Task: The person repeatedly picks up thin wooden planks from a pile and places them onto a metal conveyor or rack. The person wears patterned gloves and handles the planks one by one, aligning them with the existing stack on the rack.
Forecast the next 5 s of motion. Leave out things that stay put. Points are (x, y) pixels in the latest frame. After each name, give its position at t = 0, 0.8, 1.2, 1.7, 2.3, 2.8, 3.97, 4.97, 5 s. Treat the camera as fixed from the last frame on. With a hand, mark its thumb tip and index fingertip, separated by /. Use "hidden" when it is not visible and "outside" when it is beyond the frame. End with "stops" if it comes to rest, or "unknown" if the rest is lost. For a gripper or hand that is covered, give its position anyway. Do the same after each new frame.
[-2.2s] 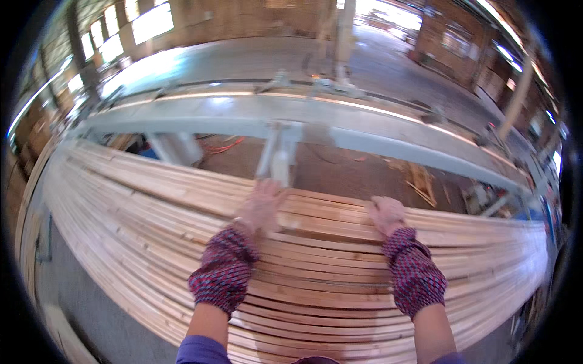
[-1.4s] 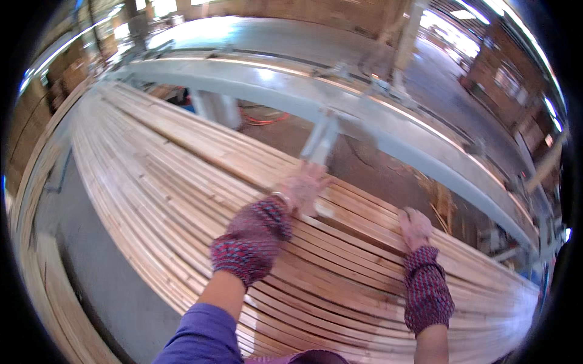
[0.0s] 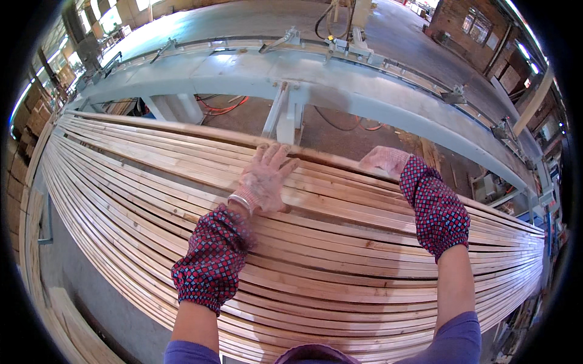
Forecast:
long thin wooden plank: (310, 154) (320, 161) stops
left hand: (282, 206)/(289, 160) (269, 199)/(279, 158) stops
right hand: (359, 169)/(354, 166) (336, 165)/(351, 170) (339, 162)/(350, 168) stops

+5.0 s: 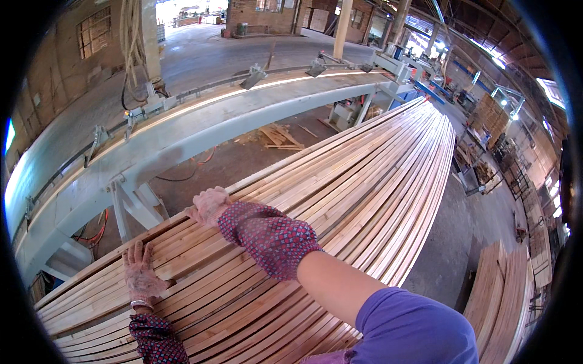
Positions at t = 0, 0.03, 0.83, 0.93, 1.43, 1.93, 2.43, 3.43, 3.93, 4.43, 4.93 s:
long thin wooden plank: (173, 220) (173, 220) (174, 219) (173, 220) (174, 220) (154, 169) (155, 216) (165, 210) stops
left hand: (169, 281)/(146, 244) (169, 281)/(146, 244) (170, 280)/(148, 243) (171, 280)/(148, 243) (172, 281)/(148, 243) (174, 281)/(151, 245) (177, 279)/(153, 243) (178, 274)/(156, 238) stops
right hand: (188, 211)/(203, 207) (188, 211)/(203, 207) (189, 210)/(202, 206) (189, 210)/(203, 206) (191, 211)/(203, 205) (185, 193)/(194, 184) (197, 199)/(203, 185) (206, 192)/(213, 185) stops

